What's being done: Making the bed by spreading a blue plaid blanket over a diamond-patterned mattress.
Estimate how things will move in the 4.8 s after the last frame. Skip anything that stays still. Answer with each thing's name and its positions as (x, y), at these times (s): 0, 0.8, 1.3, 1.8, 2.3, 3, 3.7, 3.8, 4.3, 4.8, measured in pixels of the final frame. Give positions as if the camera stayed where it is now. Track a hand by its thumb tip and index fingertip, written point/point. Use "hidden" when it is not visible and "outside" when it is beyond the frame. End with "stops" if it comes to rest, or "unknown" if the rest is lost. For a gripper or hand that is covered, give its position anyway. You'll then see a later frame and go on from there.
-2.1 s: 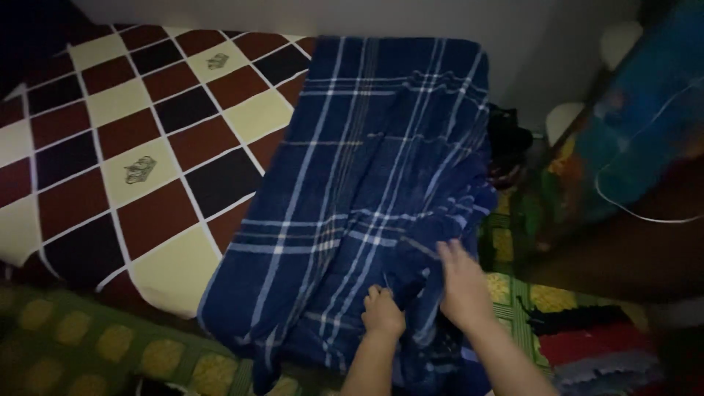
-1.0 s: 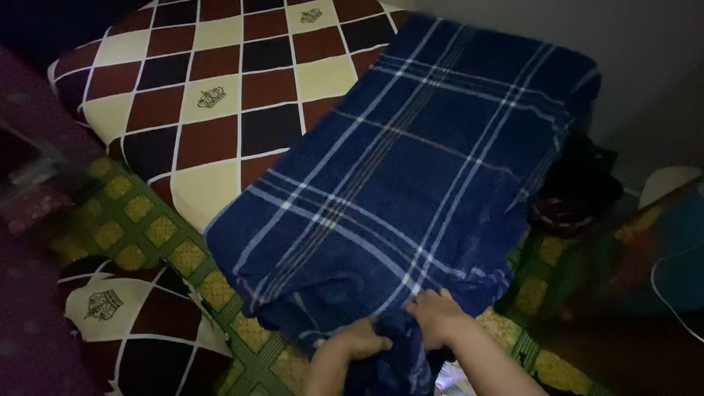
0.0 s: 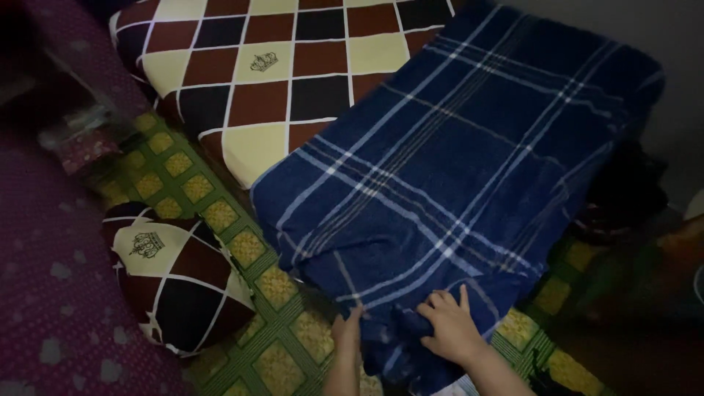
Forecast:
blue plaid blanket: (456, 176) (444, 179) (422, 162) (405, 183) (414, 182) (409, 170) (358, 173) (352, 176) (338, 172) (333, 159)
left hand: (360, 305)/(352, 313) (365, 354)/(372, 355) (347, 349)/(355, 346) (339, 328)/(348, 332) (325, 317)/(325, 321) (297, 298)/(306, 289) (247, 289)/(268, 271) (262, 273)/(270, 263) (246, 220)/(240, 223) (234, 203)/(239, 203)
right hand: (426, 341)/(419, 313) (409, 385)/(407, 336) (392, 331)/(372, 302) (368, 315)/(361, 283) (365, 287)/(363, 254) (369, 284)/(370, 255) (280, 255)/(269, 230) (275, 234)/(266, 210) (257, 185)/(249, 175) (242, 181)/(247, 180)

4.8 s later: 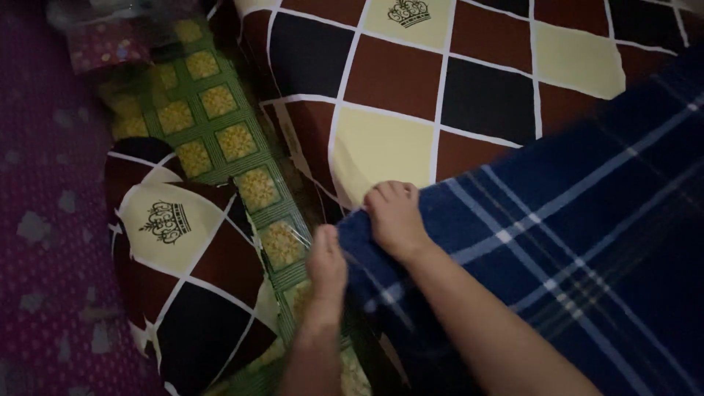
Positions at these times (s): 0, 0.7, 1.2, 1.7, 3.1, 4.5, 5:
blue plaid blanket: (556, 253) (630, 248) (679, 276) (679, 276) (679, 276) (673, 332) (657, 329)
left hand: (334, 233)/(336, 231) (452, 223)/(448, 198) (509, 271)/(491, 238) (457, 287)/(430, 249) outside outside outside
right hand: (362, 207)/(369, 207) (465, 237)/(477, 213) (542, 296)/(576, 275) (529, 350)/(560, 326) outside outside outside

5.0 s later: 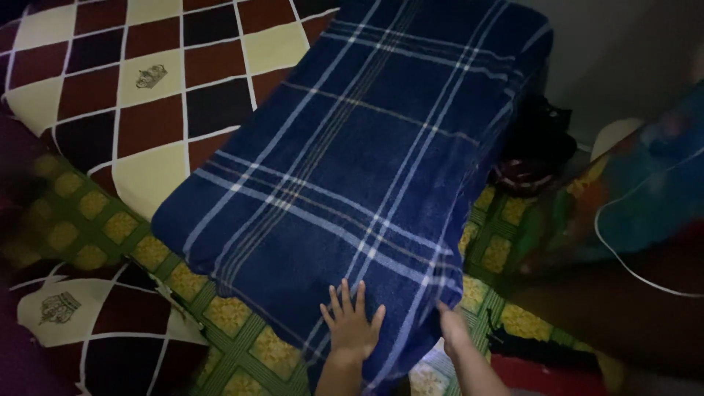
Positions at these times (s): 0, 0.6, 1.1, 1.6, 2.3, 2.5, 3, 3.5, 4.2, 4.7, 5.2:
blue plaid blanket: (363, 176) (365, 187) (367, 189) (368, 181) (351, 169) (347, 169) (339, 155) (321, 188) (363, 134) stops
left hand: (383, 310)/(358, 284) (470, 381)/(442, 324) (462, 360)/(469, 354) (330, 284)/(331, 280) (381, 298)/(354, 269) (379, 294)/(349, 265) (296, 248)/(315, 244) (136, 308)/(138, 306) (219, 304)/(189, 234) (412, 235)/(385, 125) (553, 201)/(559, 91)
right hand: (439, 304)/(437, 304) (485, 312)/(480, 298) (498, 300)/(481, 294) (362, 224)/(356, 220) (415, 242)/(435, 226) (425, 243)/(430, 240) (331, 307)/(321, 285) (302, 309)/(300, 269) (339, 350)/(348, 284) (552, 286)/(636, 192) outside

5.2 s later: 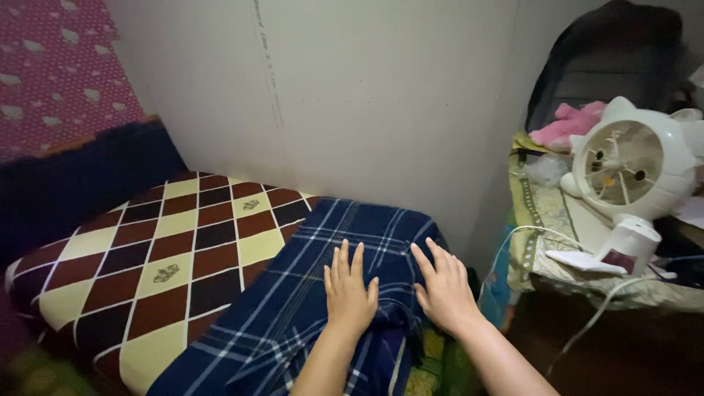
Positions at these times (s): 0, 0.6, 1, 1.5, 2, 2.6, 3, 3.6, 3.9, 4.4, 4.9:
blue plaid blanket: (319, 297) (319, 297) (319, 297) (319, 297) (319, 297) (335, 240) (337, 250) (340, 254) (344, 257) (342, 259) (349, 249)
left hand: (374, 282)/(359, 247) (375, 241)/(364, 210) (385, 229)/(376, 202) (382, 216)/(372, 192) (370, 211)/(362, 191) (387, 269)/(386, 265) (383, 279)/(382, 282) (380, 274)/(381, 276) (383, 279)/(388, 279) (396, 271)/(394, 273) (336, 233)/(336, 229)
right hand: (418, 287)/(416, 246) (415, 243)/(413, 208) (416, 226)/(417, 197) (411, 217)/(409, 190) (396, 210)/(393, 186) (389, 239)/(388, 218) (386, 250)/(386, 232) (387, 268)/(388, 258) (394, 283)/(393, 271) (410, 283)/(419, 295) (392, 217)/(396, 214)

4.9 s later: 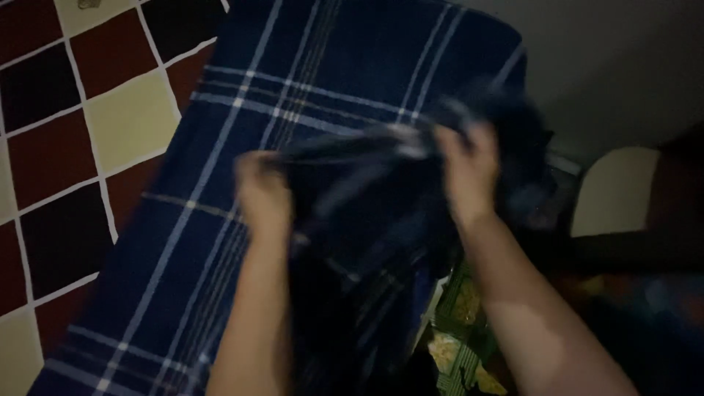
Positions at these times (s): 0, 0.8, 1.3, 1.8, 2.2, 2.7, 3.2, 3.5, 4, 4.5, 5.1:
blue plaid blanket: (313, 198) (295, 133) (311, 109) (311, 109) (316, 111) (340, 91) (353, 67) (340, 79) (339, 78) (326, 65) (301, 79)
left hand: (272, 170)/(271, 156) (304, 182)/(275, 174) (313, 193)/(282, 187) (310, 201)/(279, 191) (262, 92)/(272, 106) (349, 55)/(349, 46) outside outside outside/(279, 1) outside (223, 2)/(224, 13)
right hand: (439, 131)/(451, 117) (360, 167)/(369, 141) (367, 178)/(371, 143) (363, 190)/(367, 155) (412, 77)/(408, 74) (508, 54)/(512, 20) (527, 16)/(525, 19) (494, 44)/(505, 42) (457, 19)/(467, 16) outside outside

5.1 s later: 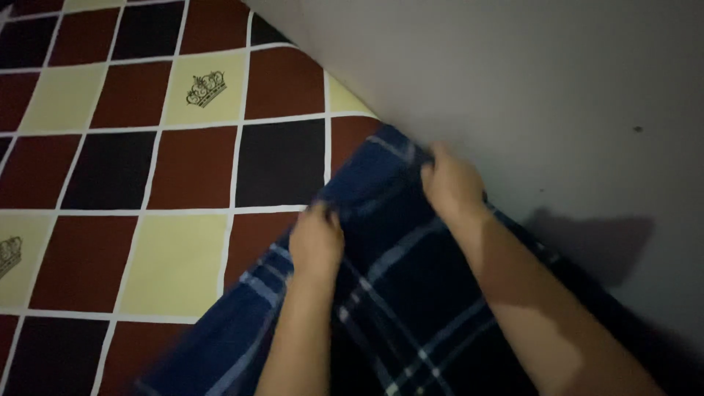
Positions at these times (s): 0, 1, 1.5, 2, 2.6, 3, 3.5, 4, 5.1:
blue plaid blanket: (385, 291) (374, 261) (386, 255) (399, 271) (429, 303) (433, 307) (434, 313) (445, 316) (431, 299)
left hand: (332, 216)/(329, 216) (352, 202)/(328, 179) (357, 205)/(333, 179) (354, 196)/(330, 175) (504, 282)/(484, 241) (599, 341)/(570, 293) (647, 360)/(620, 312) (672, 361)/(648, 321) (522, 247)/(487, 218)
right hand: (429, 170)/(434, 156) (367, 132)/(385, 121) (370, 146)/(386, 128) (435, 196)/(455, 174) (638, 362)/(667, 336) outside outside (683, 360)/(687, 342) (617, 330)/(614, 322)

